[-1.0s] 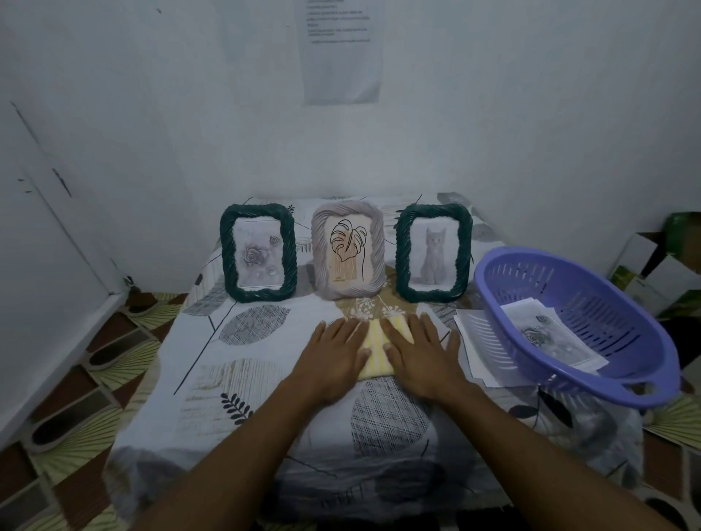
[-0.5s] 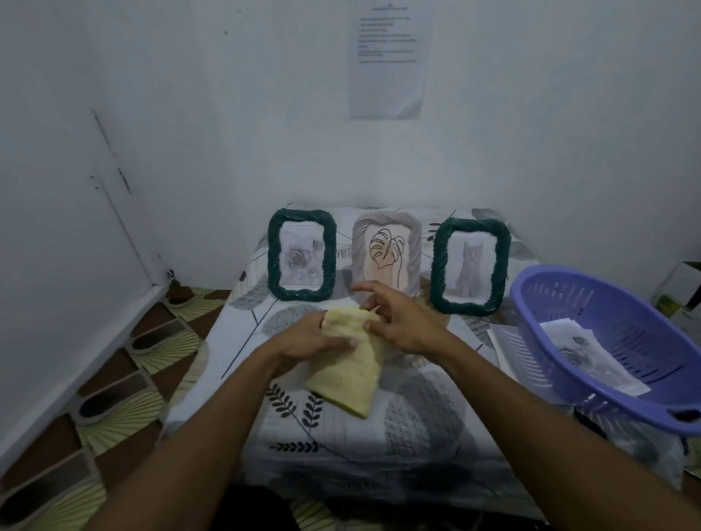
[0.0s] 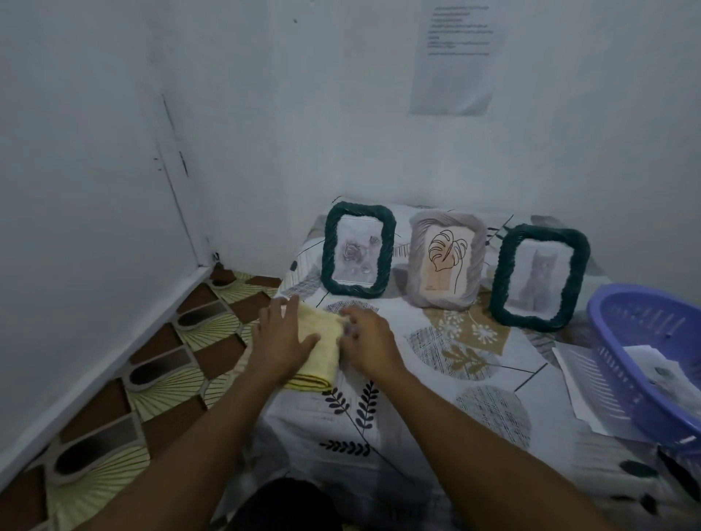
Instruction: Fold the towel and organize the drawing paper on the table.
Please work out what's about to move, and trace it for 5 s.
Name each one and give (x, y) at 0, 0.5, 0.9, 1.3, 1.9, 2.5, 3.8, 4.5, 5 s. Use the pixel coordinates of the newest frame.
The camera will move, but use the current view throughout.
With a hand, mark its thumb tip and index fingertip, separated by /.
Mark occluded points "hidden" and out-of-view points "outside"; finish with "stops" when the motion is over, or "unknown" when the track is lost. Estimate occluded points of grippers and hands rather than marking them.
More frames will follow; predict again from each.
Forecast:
small stack of white drawing papers: (592, 390) (592, 390) (592, 390) (592, 390) (611, 396) (529, 341) (493, 330) (510, 333) (529, 333)
left hand: (318, 332)/(296, 295) (328, 342)/(324, 315) (414, 332)/(406, 307) (589, 399)/(547, 372) (603, 403)/(596, 365) (500, 337)/(507, 318) (500, 335)/(505, 329) (490, 337)/(499, 320) (515, 325)/(529, 320)
right hand: (341, 336)/(339, 313) (385, 345)/(376, 326) (558, 335)/(555, 308) (622, 373)/(626, 339) (647, 375)/(644, 341) (621, 361)/(629, 326) (521, 331)/(503, 323) (533, 348)/(532, 328) (568, 326)/(553, 322)

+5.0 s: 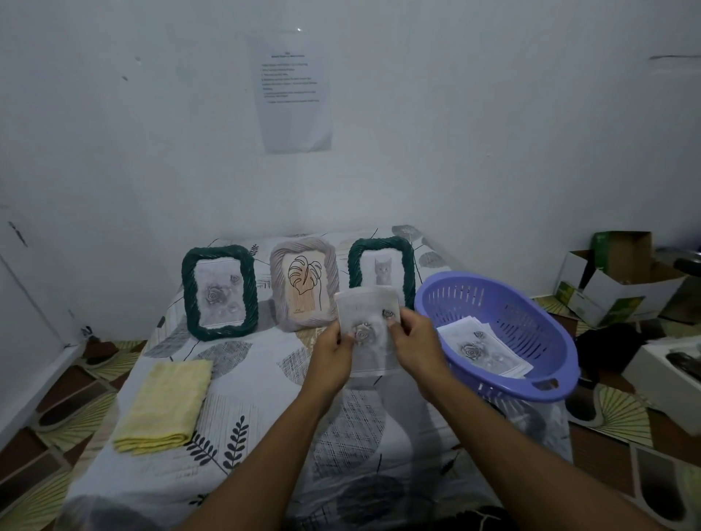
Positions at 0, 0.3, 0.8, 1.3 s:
small stack of white drawing papers: (369, 331) (463, 295) (480, 339) (474, 348)
left hand: (352, 328)/(364, 320) (418, 308)/(422, 311) (444, 325)/(432, 307) (445, 324)/(433, 305)
right hand: (389, 318)/(378, 317) (488, 287)/(479, 282) (495, 326)/(494, 328) (489, 336)/(492, 328)

